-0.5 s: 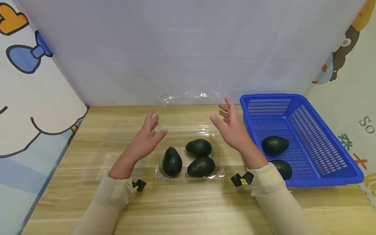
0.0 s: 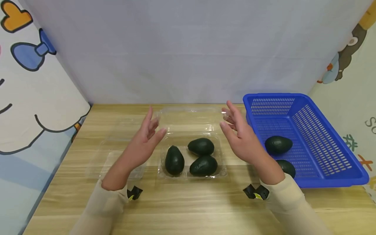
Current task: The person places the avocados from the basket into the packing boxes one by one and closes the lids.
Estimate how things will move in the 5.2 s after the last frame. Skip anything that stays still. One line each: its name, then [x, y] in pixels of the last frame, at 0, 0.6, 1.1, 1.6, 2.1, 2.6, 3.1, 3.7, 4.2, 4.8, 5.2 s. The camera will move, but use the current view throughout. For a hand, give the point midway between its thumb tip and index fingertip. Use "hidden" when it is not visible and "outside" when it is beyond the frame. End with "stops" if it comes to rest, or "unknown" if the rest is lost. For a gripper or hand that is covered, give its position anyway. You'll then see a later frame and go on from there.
clear plastic clamshell box: [192, 148] [192, 152] [192, 153] [192, 153] [192, 154] stops
left hand: [158, 118] [158, 129] [163, 140] [164, 150] [167, 160] [167, 168] [168, 168] [166, 162] [163, 158] [160, 160] [162, 161]
right hand: [220, 112] [220, 129] [214, 143] [212, 155] [211, 163] [212, 167] [212, 167] [216, 163] [221, 158] [218, 162] [218, 164]

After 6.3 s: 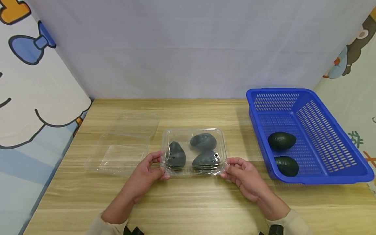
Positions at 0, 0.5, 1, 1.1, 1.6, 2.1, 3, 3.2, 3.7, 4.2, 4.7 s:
clear plastic clamshell box: [194, 152] [194, 152] [195, 151] [195, 151] [195, 151] [196, 150] [196, 146] [197, 142] [197, 132] [198, 128] [197, 129]
left hand: [164, 159] [164, 160] [164, 158] [165, 158] [165, 159] [166, 159] [166, 155] [167, 152] [169, 141] [168, 137] [165, 150]
right hand: [221, 162] [222, 163] [222, 161] [222, 161] [222, 161] [222, 160] [222, 157] [222, 153] [223, 141] [223, 139] [221, 154]

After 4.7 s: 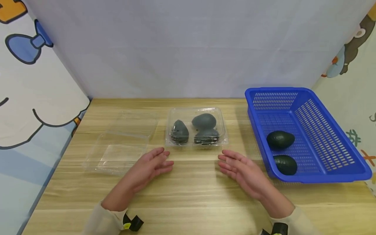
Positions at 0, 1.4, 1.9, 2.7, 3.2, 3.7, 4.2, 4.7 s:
clear plastic clamshell box: [123, 143] [124, 144] [126, 144] [133, 141] [137, 140] stops
dark green avocado: [280, 140] [280, 140] [280, 140] [280, 140] [277, 140] [276, 136] [281, 110] [235, 101]
left hand: [164, 150] [101, 135] [103, 141] [111, 143] [115, 142] stops
right hand: [220, 153] [273, 108] [269, 114] [261, 132] [262, 140] [262, 137] [264, 112] [223, 103]

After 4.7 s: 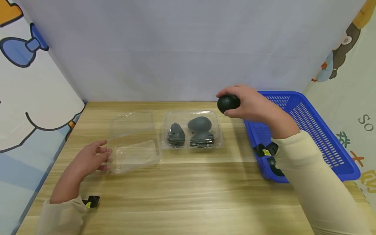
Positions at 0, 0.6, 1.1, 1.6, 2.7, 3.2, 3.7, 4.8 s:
dark green avocado: [229, 104] [169, 122] [129, 153] [132, 157] [133, 158] [132, 156] [136, 154] [136, 154]
right hand: [217, 106] [162, 123] [125, 150] [126, 157] [126, 154] [127, 148] [144, 148] [208, 134]

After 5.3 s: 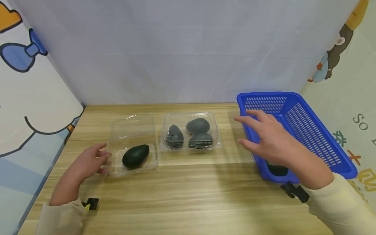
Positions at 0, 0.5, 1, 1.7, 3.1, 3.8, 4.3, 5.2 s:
dark green avocado: [277, 168] [277, 168] [277, 168] [277, 168] [276, 161] [281, 133] [259, 117] [217, 110]
right hand: [231, 130] [249, 130] [258, 138] [256, 156] [260, 156] [265, 132] [244, 118] [206, 112]

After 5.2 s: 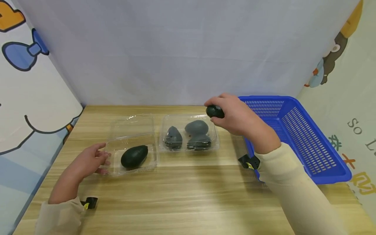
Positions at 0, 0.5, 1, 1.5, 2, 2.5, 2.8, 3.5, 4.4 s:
dark green avocado: [216, 112] [187, 121] [159, 137] [143, 152] [136, 162] [133, 164] stops
left hand: [110, 148] [110, 148] [110, 148] [110, 148] [110, 148] [110, 148] [111, 148] [106, 149] [105, 136]
right hand: [205, 114] [178, 122] [153, 137] [138, 151] [131, 161] [129, 162] [129, 163] [130, 148] [136, 132]

